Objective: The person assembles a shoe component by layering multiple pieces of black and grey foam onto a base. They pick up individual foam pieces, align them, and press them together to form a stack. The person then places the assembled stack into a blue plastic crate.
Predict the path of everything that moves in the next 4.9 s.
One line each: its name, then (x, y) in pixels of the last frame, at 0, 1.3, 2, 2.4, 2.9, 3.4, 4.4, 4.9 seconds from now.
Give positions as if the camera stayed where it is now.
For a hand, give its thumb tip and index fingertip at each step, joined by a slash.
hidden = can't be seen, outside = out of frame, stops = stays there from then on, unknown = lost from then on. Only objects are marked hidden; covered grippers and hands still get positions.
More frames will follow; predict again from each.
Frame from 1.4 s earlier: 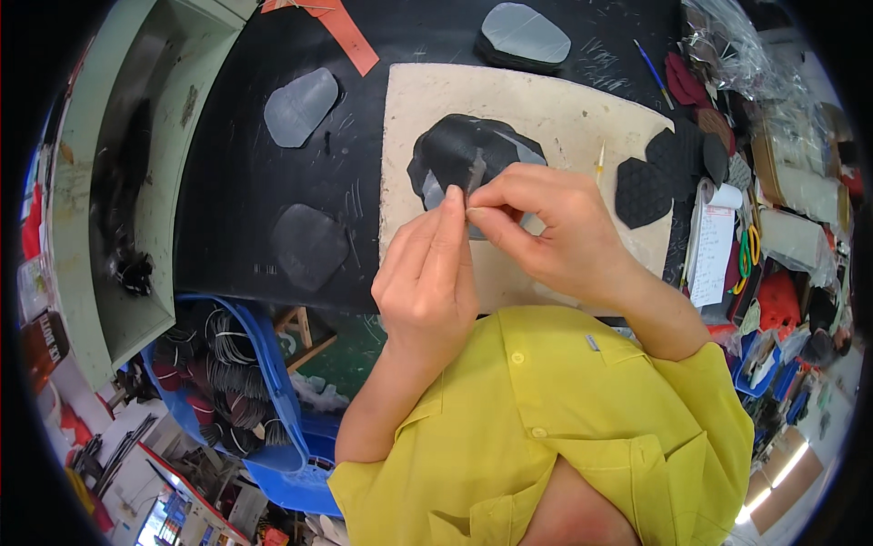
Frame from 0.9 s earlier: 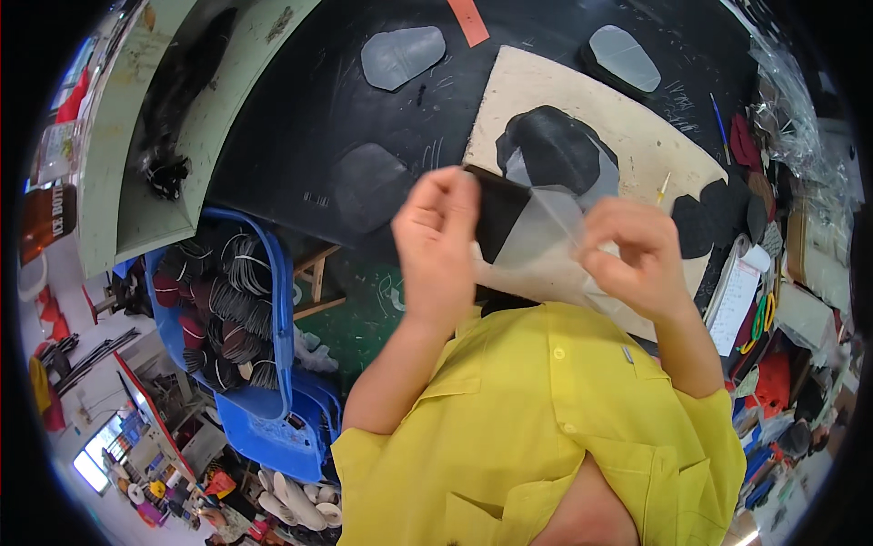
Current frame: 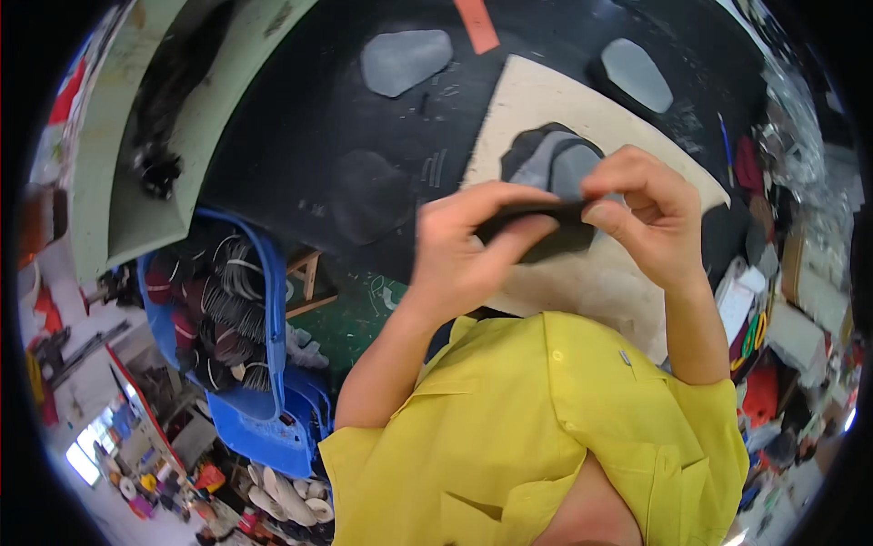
film-backed black foam piece: (539, 228) (584, 179) (387, 201) (379, 198) (367, 195) hidden hidden hidden
black foam piece: hidden (600, 155) (600, 155) (592, 154) (597, 141) (373, 193) stops
film-backed black foam piece: hidden hidden (589, 212) (589, 212) (589, 212) (581, 186) (593, 202) (538, 192)
clear backing film: hidden hidden (608, 361) (623, 311) hidden hidden hidden hidden
clear backing film: hidden hidden hidden hidden hidden hidden (605, 189) (579, 212)
left hand: (536, 227)/(537, 197) (546, 218)/(569, 162) (343, 180)/(353, 172) (400, 169)/(384, 145) (581, 123)/(570, 82) (332, 186)/(310, 169) (579, 221)/(584, 199) (511, 172)/(529, 178)
right hand: (588, 214)/(583, 181) (596, 227)/(596, 217) (650, 319)/(650, 309) (599, 159)/(609, 127) (599, 152)/(609, 119) (587, 178)/(598, 139) (601, 221)/(600, 213) (609, 249)/(610, 242)

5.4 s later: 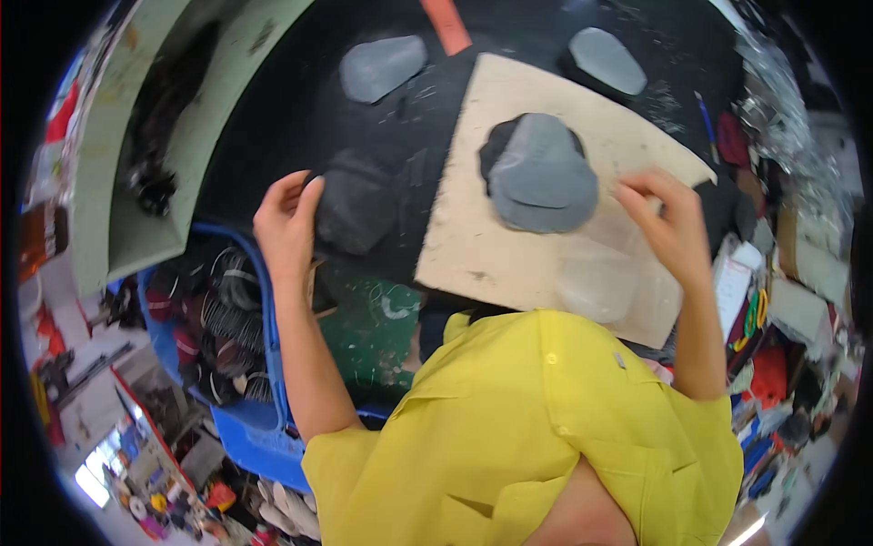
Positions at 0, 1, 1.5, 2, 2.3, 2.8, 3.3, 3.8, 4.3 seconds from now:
film-backed black foam piece: (542, 167) (556, 166) (525, 233) (357, 191) (357, 191) (357, 191) (357, 191) (357, 191) hidden
film-backed black foam piece: hidden hidden (558, 158) (558, 158) (552, 178) (572, 169) (551, 200) (459, 224) (364, 196)
clear backing film: hidden hidden hidden hidden hidden hidden hidden (508, 242) (576, 263)
left hand: (318, 181)/(304, 175) (523, 188)/(535, 148) (508, 209)/(510, 192) (318, 183)/(299, 174) (439, 179)/(429, 151) (514, 201)/(533, 158) (506, 223)/(528, 182) (410, 196)/(429, 193) (336, 170)/(320, 157)
right hand: (619, 199)/(625, 186) (556, 180)/(556, 174) (539, 222)/(536, 221) (589, 196)/(599, 187) (567, 171)/(570, 154) (553, 202)/(550, 192) (544, 222)/(537, 235) (555, 275)/(552, 273) (564, 172)/(564, 152)

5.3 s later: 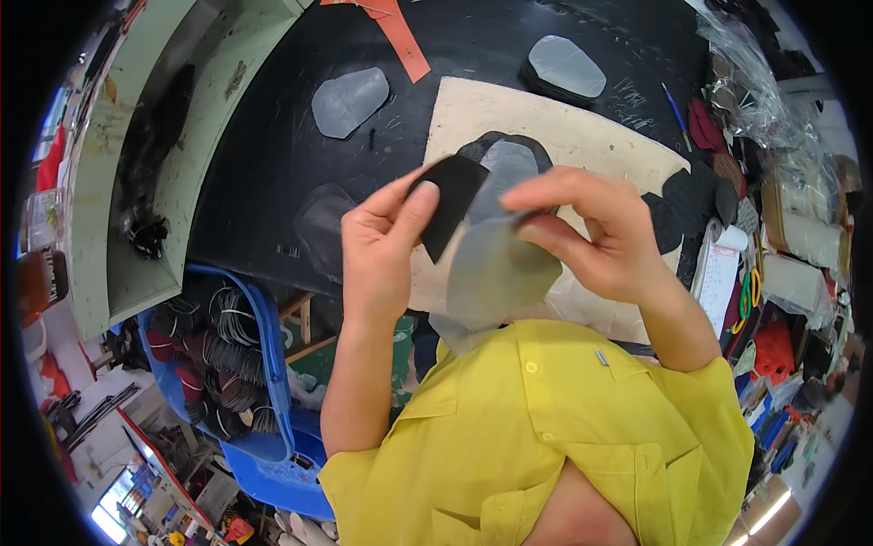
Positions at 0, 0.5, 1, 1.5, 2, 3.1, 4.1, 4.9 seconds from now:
film-backed black foam piece: (499, 266) (480, 223) (495, 208) (480, 241) (401, 255) (352, 224) hidden hidden
film-backed black foam piece: hidden hidden (508, 177) (508, 177) (508, 177) (500, 188) (345, 247) hidden
black foam piece: hidden hidden hidden hidden hidden (526, 172) (526, 172) (363, 228)
clear backing film: hidden hidden hidden hidden (472, 290) (519, 289) hidden hidden
clear backing film: hidden hidden hidden hidden hidden hidden (514, 305) (502, 276)
left hand: (430, 187)/(442, 166) (451, 211)/(450, 177) (464, 242)/(479, 190) (460, 256)/(461, 217) (352, 233)/(357, 221) (464, 231)/(477, 197) (311, 232)/(312, 226) (352, 234)/(338, 216)
right hand: (524, 226)/(506, 198) (499, 189)/(490, 160) (497, 241)/(491, 243) (485, 259)/(481, 261) (520, 297)/(530, 296) (504, 232)/(497, 223) (572, 313)/(572, 308) (526, 183)/(535, 156)

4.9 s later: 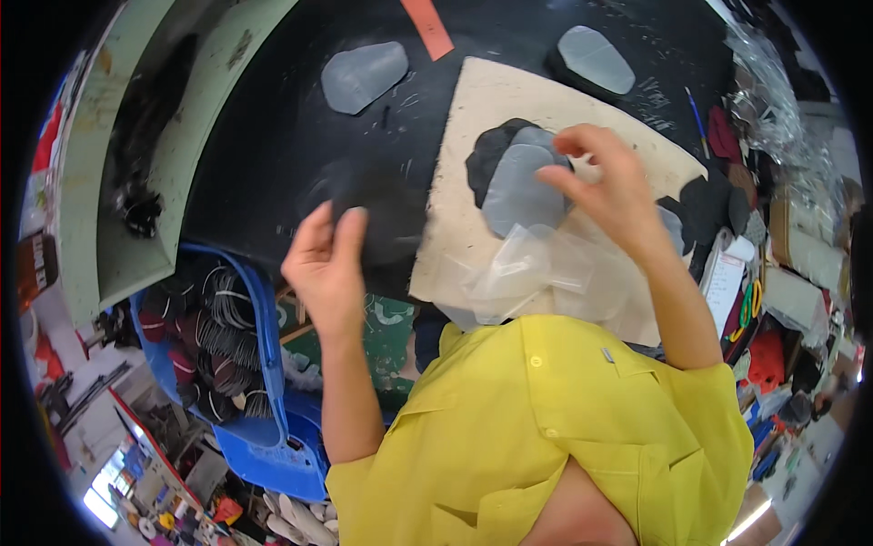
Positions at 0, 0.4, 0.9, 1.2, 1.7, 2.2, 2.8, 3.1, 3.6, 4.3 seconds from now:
black foam piece: (375, 212) (353, 215) (353, 215) (353, 215) (353, 215) (353, 215) hidden hidden hidden hidden
film-backed black foam piece: (524, 191) (522, 212) (527, 202) (509, 228) (513, 223) (500, 248) (345, 215) stops
film-backed black foam piece: hidden (549, 160) (549, 160) (549, 160) (549, 160) (549, 160) (549, 160) (549, 179) (576, 195) (556, 251)
left hand: (363, 218)/(348, 197) (486, 217)/(469, 170) (498, 237)/(511, 196) (489, 235)/(500, 214) (484, 249)/(500, 211) (478, 240)/(488, 223) (296, 196)/(284, 189) (383, 187)/(374, 166) (505, 217)/(515, 182) (506, 237)/(505, 203)
right hand: (550, 176)/(562, 149) (532, 205)/(530, 176) (536, 228)/(537, 225) (531, 249)/(533, 245) (523, 246)/(507, 248) (514, 256)/(517, 257) (581, 222)/(587, 210) (550, 161)/(549, 137) (542, 216)/(541, 207) (542, 233)/(542, 233)

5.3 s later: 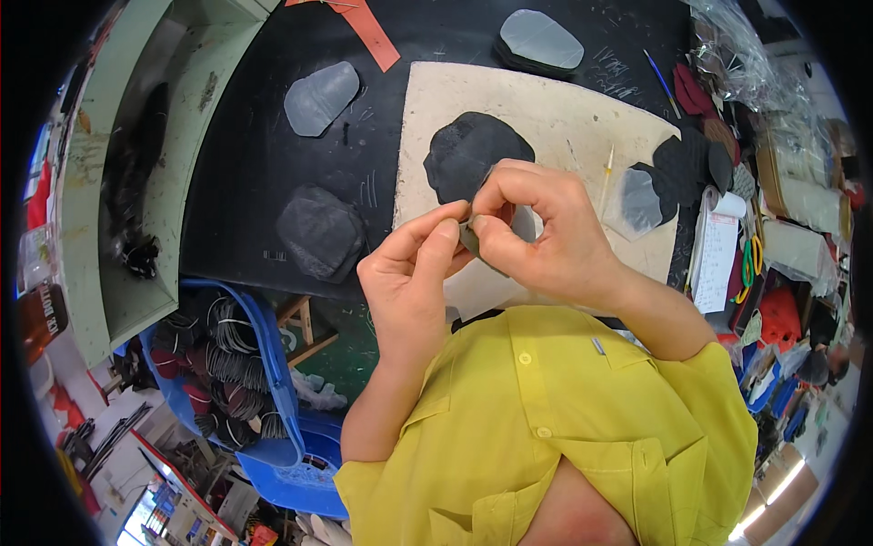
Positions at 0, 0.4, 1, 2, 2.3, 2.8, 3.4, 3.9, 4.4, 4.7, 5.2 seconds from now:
bunch of black foam pieces: (475, 153) (475, 153) (475, 153) (468, 208) (458, 181) (450, 181) (442, 182) (477, 185) (474, 169) (477, 173) (451, 175)
film-backed black foam piece: (475, 235) (480, 215) (269, 247) (322, 235) stops
clear backing film: hidden (488, 198) (516, 246) hidden hidden hidden hidden hidden hidden hidden hidden
left hand: (453, 230)/(456, 205) (453, 218)/(465, 205) (238, 262)/(232, 251) (452, 221)/(440, 164) (443, 219)/(441, 182) (355, 193)/(420, 146) (348, 182)/(427, 149) (355, 187)/(475, 160) (399, 177)/(465, 152) (424, 180)/(435, 148) (376, 190)/(404, 157)
right hand: (484, 225)/(490, 224) (503, 233)/(504, 234) (566, 258)/(577, 258) (494, 194)/(482, 157) (493, 195)/(518, 121) (537, 252)/(521, 248) (537, 274)/(517, 245) (498, 187)/(479, 170) (540, 176)/(520, 153) (525, 153)/(516, 141) (490, 183)/(484, 149)

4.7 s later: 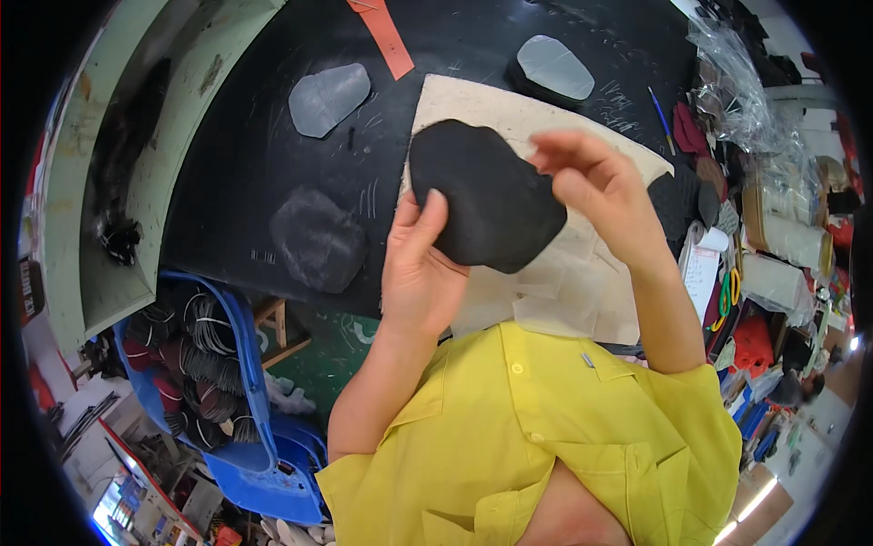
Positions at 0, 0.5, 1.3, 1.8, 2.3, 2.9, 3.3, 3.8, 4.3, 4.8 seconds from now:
thick grey-topped foam stack: (552, 70) (552, 70) (552, 70) (552, 70) (552, 70) (552, 70) (534, 83) (544, 83) (547, 122) (517, 157)
thin grey-topped foam stack: (329, 100) (329, 100) (329, 100) (312, 103) (325, 246) hidden hidden hidden hidden hidden
bunch of black foam pieces: (484, 195) (461, 196) (326, 240) (324, 241) (329, 266) (601, 149) (622, 162) (651, 130) (586, 84) (532, 132)
left hand: (436, 198)/(448, 166) (382, 202)/(413, 171) (334, 263)/(272, 245) (332, 264)/(280, 237) (336, 274)/(281, 241) (538, 54)/(539, 25) (538, 82)/(530, 56) (548, 83)/(547, 56) (547, 110)/(535, 86) (517, 193)/(474, 73)
right hand: (538, 182)/(529, 169) (508, 210)/(504, 176) (334, 148)/(343, 110) (312, 102)/(318, 88) (328, 242)/(323, 235) (629, 142)/(612, 121) (648, 155)/(635, 138) (673, 129)/(669, 118) (588, 102)/(589, 78) (541, 203)/(543, 114)

